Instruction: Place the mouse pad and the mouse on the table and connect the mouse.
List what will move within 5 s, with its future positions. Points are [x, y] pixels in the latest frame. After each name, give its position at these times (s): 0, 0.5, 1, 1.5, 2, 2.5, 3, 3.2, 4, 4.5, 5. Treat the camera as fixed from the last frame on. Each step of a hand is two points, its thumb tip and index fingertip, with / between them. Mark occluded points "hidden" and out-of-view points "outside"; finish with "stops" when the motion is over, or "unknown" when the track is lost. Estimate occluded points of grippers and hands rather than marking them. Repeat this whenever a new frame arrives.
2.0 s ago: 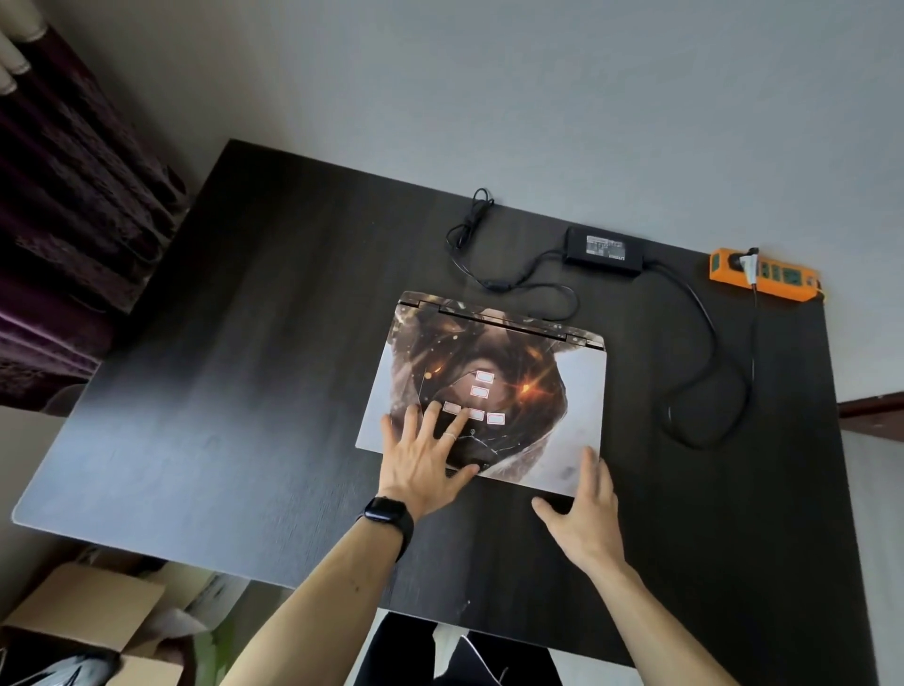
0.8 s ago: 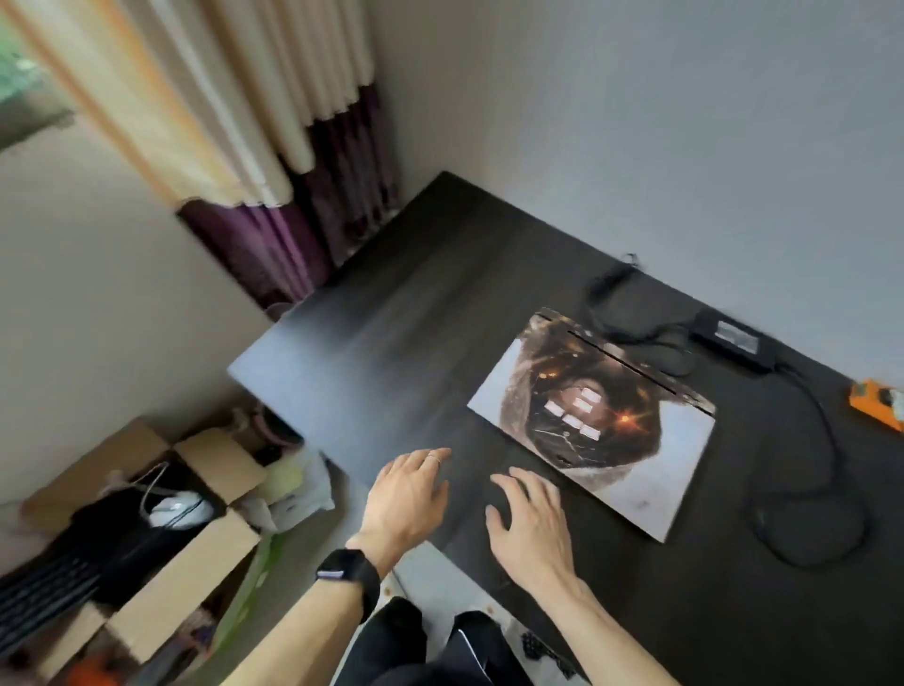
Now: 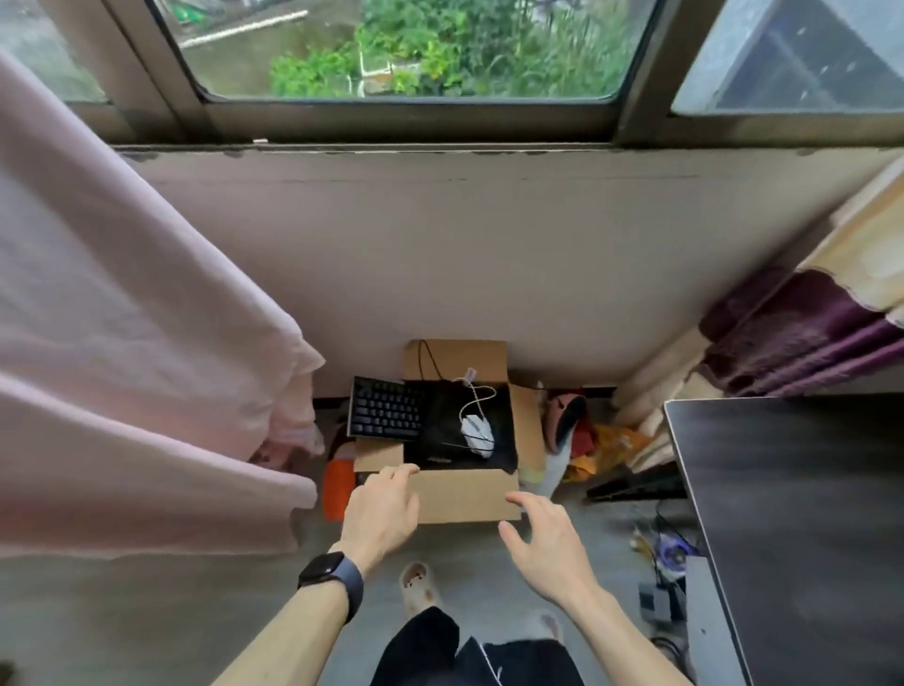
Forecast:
white wired mouse: [477, 434] [477, 434] [470, 428] [486, 422] [611, 373] outside outside hidden hidden outside outside
black and green mouse pad: [455, 429] [455, 429] [453, 421] [462, 419] [509, 308] [796, 540] outside outside outside outside outside
left hand: [415, 491]/[416, 464] [425, 442]/[424, 425] [441, 397]/[428, 377] [444, 390]/[443, 392] [497, 276]/[503, 275] outside unknown
right hand: [505, 521]/[506, 493] [475, 449]/[485, 436] [460, 425]/[479, 418] [476, 426]/[490, 417] [604, 367]/[641, 357] outside unknown

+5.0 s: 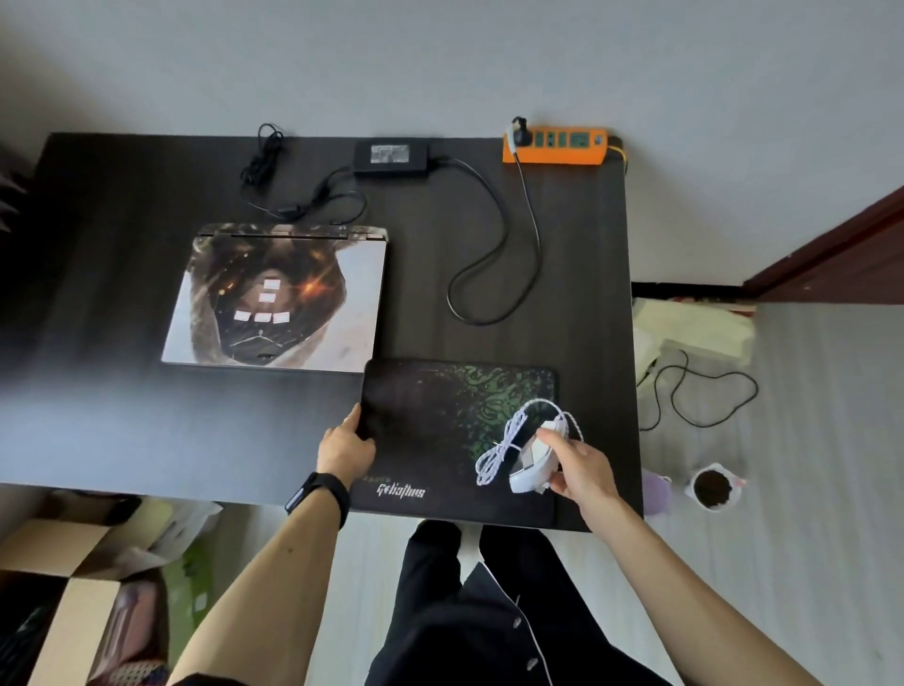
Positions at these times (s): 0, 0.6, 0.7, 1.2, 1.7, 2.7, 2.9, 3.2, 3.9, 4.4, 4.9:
white wired mouse: [538, 457] [542, 463] [557, 467] [553, 474] [600, 508] [506, 505] [511, 507] [508, 509] [507, 508] [488, 444] [510, 457]
black and green mouse pad: [452, 440] [469, 440] [480, 442] [489, 447] stops
left hand: [368, 441]/[356, 401] [367, 443]/[370, 404] [378, 444]/[378, 408] [459, 423]/[450, 429] [546, 466]/[523, 433] [366, 392]/[338, 364] [436, 409]/[425, 375] [476, 426]/[484, 409] [417, 368]/[415, 373] [340, 275]/[335, 282] [402, 324]/[400, 326]
right hand: [538, 436]/[541, 451] [536, 444]/[539, 454] [549, 450]/[553, 458] [537, 468]/[548, 449] [580, 523]/[623, 456] [484, 493]/[508, 474] [493, 498]/[518, 482] [494, 496]/[524, 479] [489, 489]/[526, 483] [467, 462]/[517, 426] [484, 465]/[534, 464]

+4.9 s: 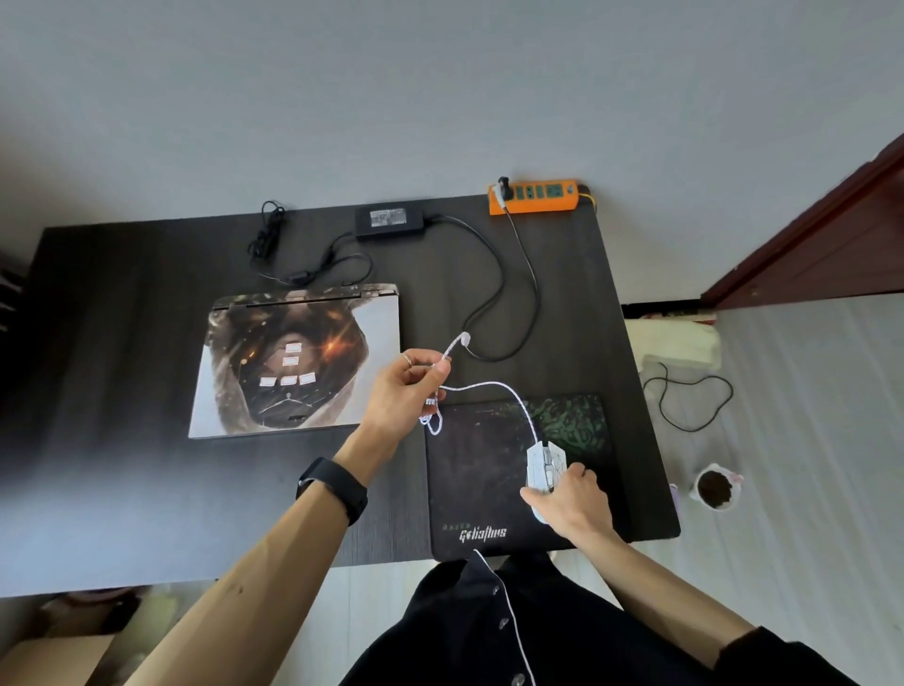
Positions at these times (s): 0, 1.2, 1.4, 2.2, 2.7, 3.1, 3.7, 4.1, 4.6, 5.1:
left hand: [448, 366]/[445, 368] [448, 387]/[449, 377] [450, 369]/[451, 362] [410, 369]/[372, 341] [402, 363]/[376, 327] [402, 366]/[378, 327] stops
right hand: [524, 489]/[569, 482] [466, 400]/[460, 388] [473, 382]/[462, 387] [457, 365]/[453, 376] [441, 350]/[438, 362] [429, 350]/[426, 363] [426, 348]/[423, 359] [423, 352]/[425, 357] [419, 351]/[421, 355] [440, 368]/[444, 352]

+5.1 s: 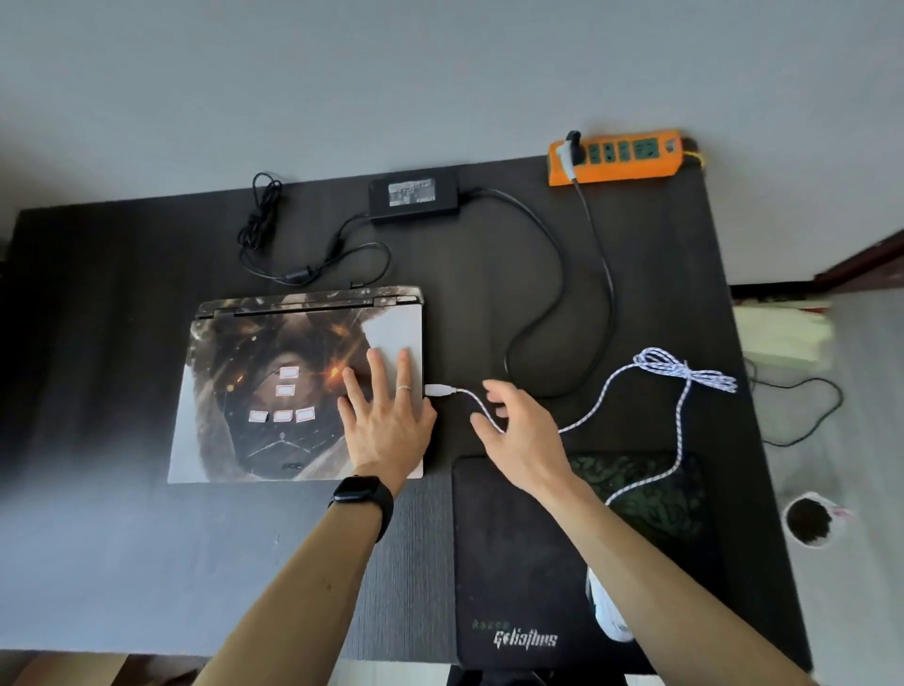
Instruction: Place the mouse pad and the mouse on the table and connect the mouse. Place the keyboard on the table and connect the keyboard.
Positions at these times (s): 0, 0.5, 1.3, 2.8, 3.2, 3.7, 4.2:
left hand: [423, 407]/[398, 358] [440, 551]/[429, 492] outside outside outside outside outside
right hand: [477, 415]/[482, 388] [574, 597]/[562, 581] outside outside outside outside outside/[113, 628]

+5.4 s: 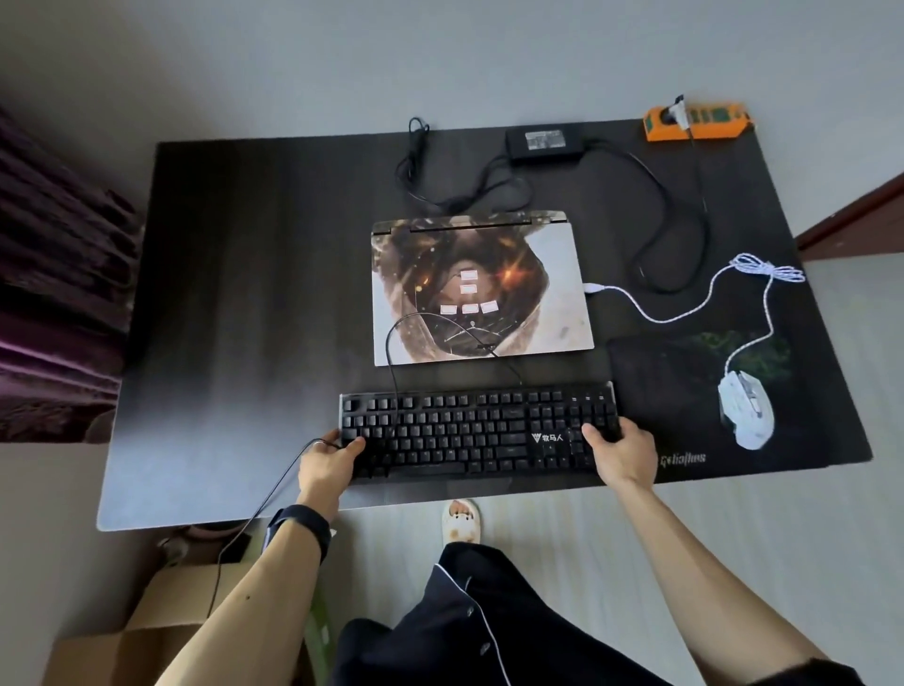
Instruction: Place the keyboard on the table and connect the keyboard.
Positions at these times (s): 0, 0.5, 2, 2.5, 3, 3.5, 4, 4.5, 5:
black wired keyboard: [479, 431] [487, 438] [397, 435] stops
open cardboard box: [162, 636] [162, 636] [162, 636] [162, 636] [162, 636] [162, 636] [162, 636] [164, 644] outside
left hand: [364, 438]/[344, 435] [371, 447]/[350, 444] outside outside outside outside [103, 639]/[105, 627] [191, 652]/outside outside
right hand: [585, 426]/[608, 429] [597, 432]/[622, 434] outside outside outside/[95, 685] outside [132, 492]/[139, 498] [89, 529]/[120, 521] [92, 531]/[122, 520]

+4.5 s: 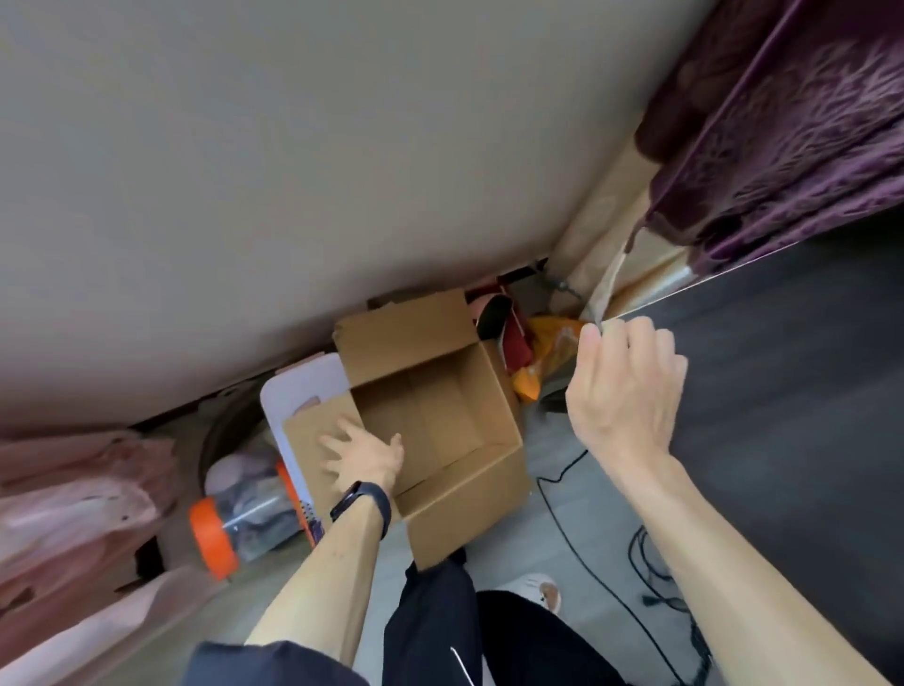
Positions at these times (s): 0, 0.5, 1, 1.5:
open cardboard box: [417, 424] [384, 441] [231, 499] [231, 499]
left hand: [395, 434]/[337, 421] [327, 456]/[284, 419] [289, 467]/[256, 439] [637, 352]/[647, 366]
right hand: [603, 331]/[607, 353] [598, 332]/[609, 355] [596, 336]/[609, 357] [713, 446]/[709, 501]

